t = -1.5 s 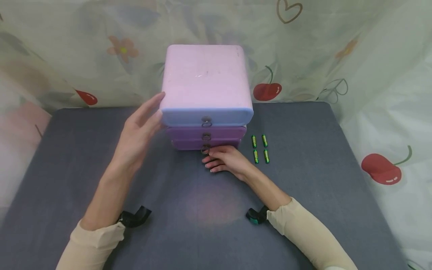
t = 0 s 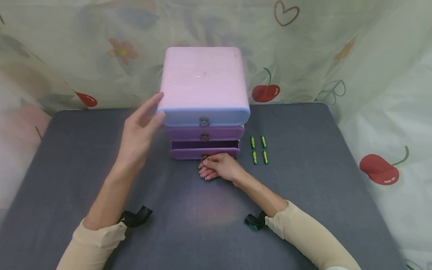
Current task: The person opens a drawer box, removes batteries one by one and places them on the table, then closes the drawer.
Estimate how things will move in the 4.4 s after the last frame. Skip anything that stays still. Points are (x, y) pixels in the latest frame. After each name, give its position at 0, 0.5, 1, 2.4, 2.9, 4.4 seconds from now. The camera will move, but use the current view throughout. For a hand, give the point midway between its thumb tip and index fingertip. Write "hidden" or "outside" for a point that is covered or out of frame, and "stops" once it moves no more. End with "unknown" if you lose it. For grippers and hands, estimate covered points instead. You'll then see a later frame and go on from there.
purple plastic drawer: (205, 150) (205, 152) (206, 154) (207, 162) stops

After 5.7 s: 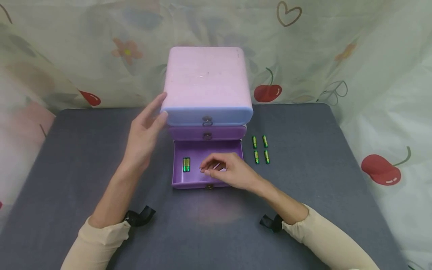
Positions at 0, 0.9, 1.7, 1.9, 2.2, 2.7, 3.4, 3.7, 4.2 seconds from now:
right hand: (204, 171) (198, 163) (193, 163) (192, 162) (190, 163) (188, 164) (191, 162) (193, 161) unknown

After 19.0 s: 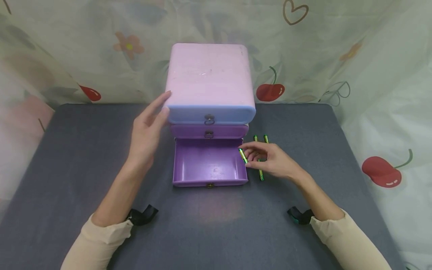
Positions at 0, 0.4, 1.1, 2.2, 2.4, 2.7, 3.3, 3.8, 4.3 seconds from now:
green and yellow battery: (244, 156) (253, 158) (266, 163) (271, 173) stops
right hand: (242, 156) (252, 159) (264, 163) (269, 172) (269, 171) (268, 172) (269, 172) (272, 168) (267, 168)

